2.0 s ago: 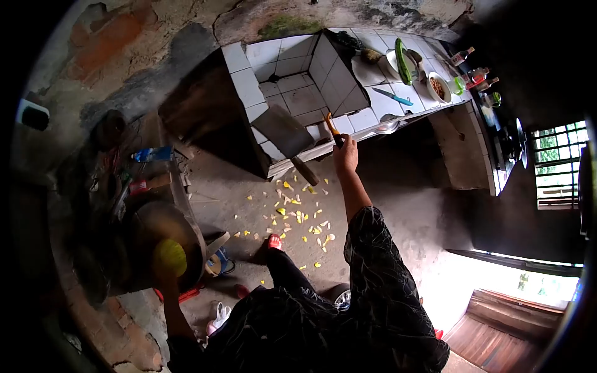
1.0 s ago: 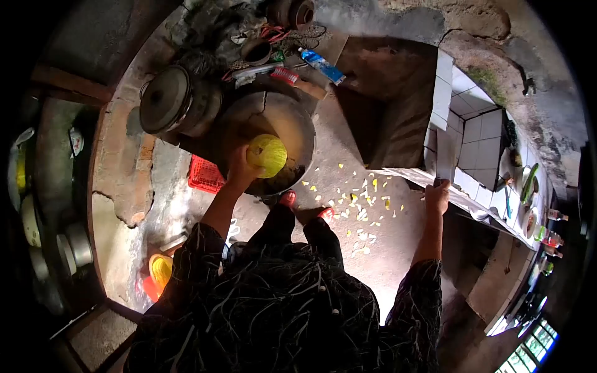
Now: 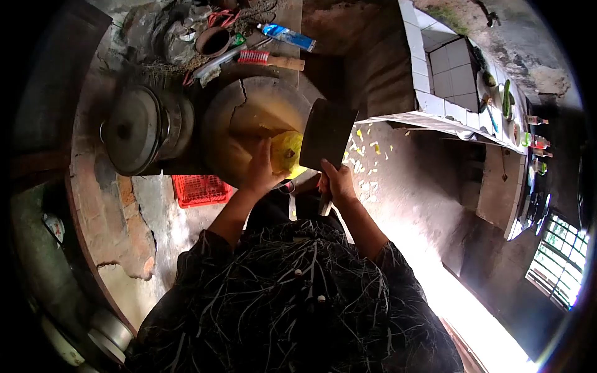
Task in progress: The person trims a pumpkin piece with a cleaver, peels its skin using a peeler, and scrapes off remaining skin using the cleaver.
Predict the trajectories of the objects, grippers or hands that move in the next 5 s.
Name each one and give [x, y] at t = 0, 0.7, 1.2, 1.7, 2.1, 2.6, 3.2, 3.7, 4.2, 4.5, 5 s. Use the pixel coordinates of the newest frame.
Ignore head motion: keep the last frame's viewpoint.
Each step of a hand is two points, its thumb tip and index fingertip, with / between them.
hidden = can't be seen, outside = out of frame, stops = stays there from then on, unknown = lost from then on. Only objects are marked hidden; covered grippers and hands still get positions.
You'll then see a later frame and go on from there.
cleaver with wooden handle: [327, 139] [324, 139] [316, 129] [291, 118] [275, 121] [336, 105] [325, 141] [319, 137] [313, 130] [318, 140] [320, 153]
left hand: [288, 173]/[271, 137] [292, 172]/[272, 139] [291, 173]/[272, 137] [292, 171]/[269, 138] [296, 172]/[266, 143] [279, 184]/[262, 162] [283, 171]/[282, 131] [284, 171]/[278, 132] stops
right hand: [323, 159]/[326, 176] [318, 156]/[322, 167] [314, 150]/[319, 161] [304, 138]/[318, 142] [294, 133]/[312, 132] [338, 130]/[344, 139] [318, 161]/[320, 175] [312, 158]/[317, 170] [312, 152]/[318, 166] [308, 158]/[309, 170] [305, 162]/[302, 173]

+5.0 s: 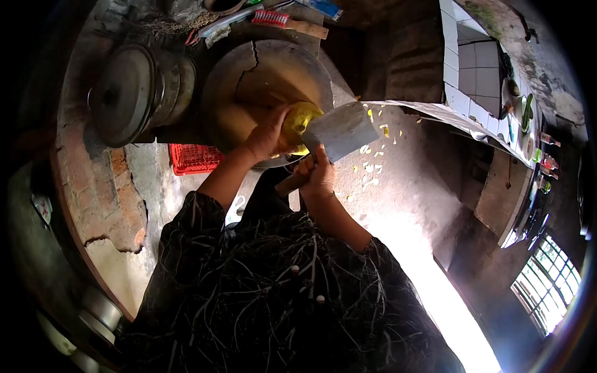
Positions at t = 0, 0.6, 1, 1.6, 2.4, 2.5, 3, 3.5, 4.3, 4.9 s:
cleaver with wooden handle: [339, 134] [409, 181] [401, 258] [413, 215] [409, 216] [407, 216] [408, 217] [406, 210] [387, 184] [398, 169]
left hand: [297, 150]/[292, 106] [269, 104]/[269, 85] [279, 88]/[286, 83] [264, 99]/[263, 98] [292, 86]/[289, 85] [286, 89]/[283, 87] [289, 168]/[290, 167] [306, 148]/[292, 123] [315, 137]/[297, 109] [320, 149]/[328, 132]
right hand: [321, 142]/[315, 155] [399, 186]/[394, 199] [393, 255]/[387, 260] [404, 221]/[399, 231] [400, 226]/[396, 235] [398, 227]/[394, 236] [399, 225]/[397, 234] [396, 220]/[394, 229] [392, 203]/[391, 205] [401, 191]/[402, 188]

